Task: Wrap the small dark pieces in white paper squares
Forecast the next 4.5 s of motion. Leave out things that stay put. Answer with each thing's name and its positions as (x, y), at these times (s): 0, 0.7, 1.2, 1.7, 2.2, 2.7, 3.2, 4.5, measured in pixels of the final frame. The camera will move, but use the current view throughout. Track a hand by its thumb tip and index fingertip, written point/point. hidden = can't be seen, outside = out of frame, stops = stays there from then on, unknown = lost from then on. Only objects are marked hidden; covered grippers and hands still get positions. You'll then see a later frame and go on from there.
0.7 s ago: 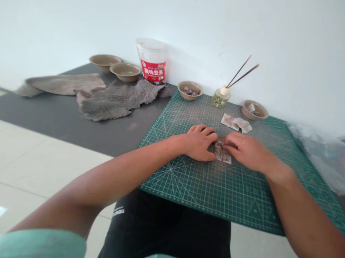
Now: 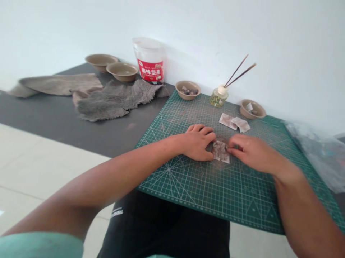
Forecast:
small dark gray piece: (227, 148) (232, 141) (238, 134) (240, 134) (239, 134) (239, 134) (240, 138) (241, 138)
left hand: (214, 157)/(215, 143) (215, 158)/(215, 143) (228, 145)/(231, 135) (236, 138)/(232, 132) (240, 143)/(240, 130) (243, 143)/(248, 135) (242, 140)/(248, 138) (236, 135)/(248, 131)
right hand: (226, 153)/(228, 156) (227, 158)/(230, 161) (243, 135)/(238, 128) (249, 133)/(249, 130) (246, 135)/(245, 127) (246, 135)/(240, 126) (242, 138)/(241, 130) (250, 139)/(239, 131)

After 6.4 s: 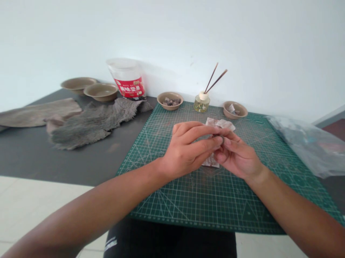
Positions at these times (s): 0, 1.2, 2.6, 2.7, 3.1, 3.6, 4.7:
small dark gray piece: (220, 140) (185, 173) (213, 136) (213, 135) (212, 135) (212, 146) hidden
left hand: (214, 146)/(222, 145) (189, 117)/(192, 119) (214, 142)/(213, 133) (214, 142)/(212, 134) (213, 142)/(212, 134) (203, 152)/(206, 139) (203, 164)/(204, 151)
right hand: (224, 140)/(217, 132) (191, 179)/(188, 180) (218, 139)/(218, 138) (218, 139)/(218, 136) (217, 140)/(216, 133) (214, 150)/(210, 146) (212, 160)/(213, 164)

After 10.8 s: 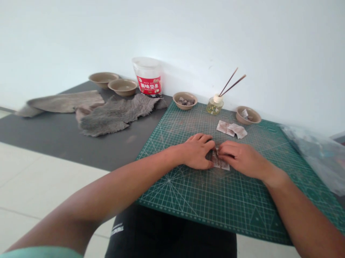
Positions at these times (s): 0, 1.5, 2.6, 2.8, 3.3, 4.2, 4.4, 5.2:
small dark gray piece: hidden hidden (222, 162) (226, 153) hidden hidden hidden (225, 151)

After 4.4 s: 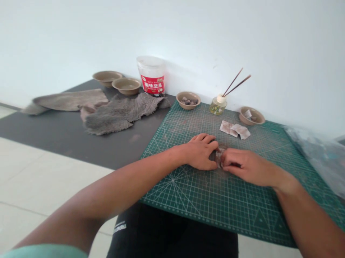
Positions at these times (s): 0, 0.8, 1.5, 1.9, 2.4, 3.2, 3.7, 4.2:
small dark gray piece: hidden (227, 150) (229, 158) (228, 155) (227, 152) hidden hidden (225, 148)
right hand: (225, 162)/(227, 165) (227, 157)/(228, 160) (227, 160)/(229, 163) (227, 160)/(229, 164) (225, 158)/(227, 161) (227, 155)/(228, 157) (224, 160)/(226, 163) (227, 154)/(228, 159)

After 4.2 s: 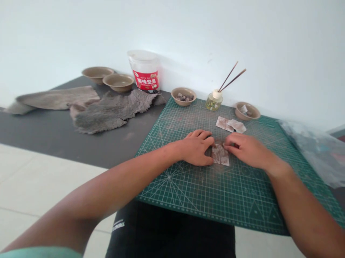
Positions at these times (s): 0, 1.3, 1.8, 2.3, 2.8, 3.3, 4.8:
small dark gray piece: (224, 145) (226, 150) hidden hidden hidden (237, 137) (234, 156)
left hand: (215, 163)/(215, 147) (214, 163)/(214, 147) (214, 163)/(214, 148) (215, 163)/(214, 148) (214, 162)/(215, 147) (225, 147)/(231, 134) (240, 155)/(238, 155)
right hand: (225, 151)/(227, 156) (224, 156)/(225, 159) (223, 156)/(224, 159) (224, 160)/(228, 163) (225, 157)/(225, 155) (243, 140)/(239, 132) (240, 152)/(229, 133)

